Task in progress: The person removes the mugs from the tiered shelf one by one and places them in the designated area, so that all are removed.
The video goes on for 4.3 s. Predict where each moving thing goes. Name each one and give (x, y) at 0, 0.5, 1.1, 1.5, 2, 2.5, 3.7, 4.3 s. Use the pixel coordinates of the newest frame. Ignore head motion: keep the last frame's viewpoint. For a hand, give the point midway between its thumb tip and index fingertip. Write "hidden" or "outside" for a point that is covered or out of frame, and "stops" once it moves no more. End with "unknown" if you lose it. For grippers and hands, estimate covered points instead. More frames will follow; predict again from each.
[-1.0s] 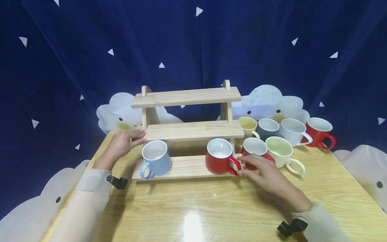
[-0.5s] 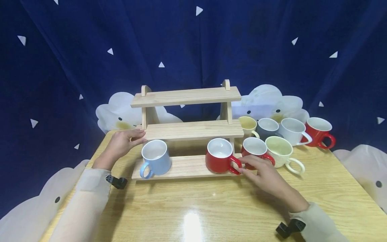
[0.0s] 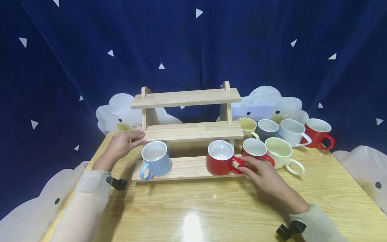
red mug with white interior: (220, 158) (222, 159) (228, 161) (240, 156) (255, 151) (276, 145) (315, 141) (314, 148)
right hand: (240, 165) (242, 164) (249, 166) (263, 163) (282, 159) (302, 155) (341, 154) (336, 161)

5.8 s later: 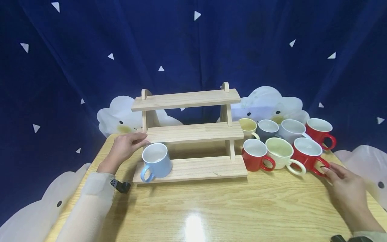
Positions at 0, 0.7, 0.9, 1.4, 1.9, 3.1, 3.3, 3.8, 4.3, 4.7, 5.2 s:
right hand: (326, 165) (325, 164) (325, 165) (329, 160) (316, 154) (246, 166) (237, 167) (215, 174) (194, 179) (180, 182) (165, 184)

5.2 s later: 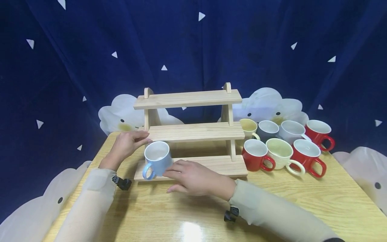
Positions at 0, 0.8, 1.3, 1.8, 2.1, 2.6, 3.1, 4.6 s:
light blue mug: (158, 159) (158, 159) (158, 158) (160, 159) (162, 159) (165, 160) (169, 160) (173, 160)
right hand: (167, 182) (149, 181) (146, 179) (151, 181) (159, 181) (168, 178) (179, 170) (187, 166)

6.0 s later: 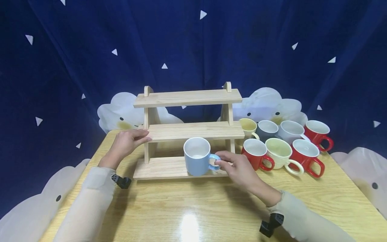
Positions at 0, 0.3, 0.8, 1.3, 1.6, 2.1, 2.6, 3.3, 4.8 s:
light blue mug: (197, 157) (208, 151) (225, 145) (238, 142) (248, 141) (265, 139) (290, 136) (323, 135) (342, 155)
right hand: (216, 160) (227, 155) (243, 150) (259, 147) (270, 145) (290, 144) (313, 143) (349, 145) (363, 166)

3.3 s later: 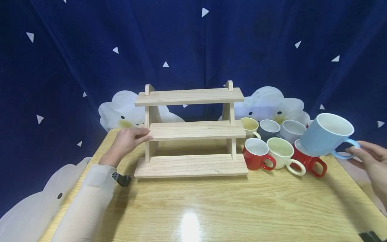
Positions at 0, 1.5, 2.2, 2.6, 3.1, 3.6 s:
light blue mug: (326, 135) (345, 155) (339, 160) (336, 159) (336, 159) hidden
right hand: (352, 145) (366, 167) (358, 171) (355, 171) (354, 171) unknown

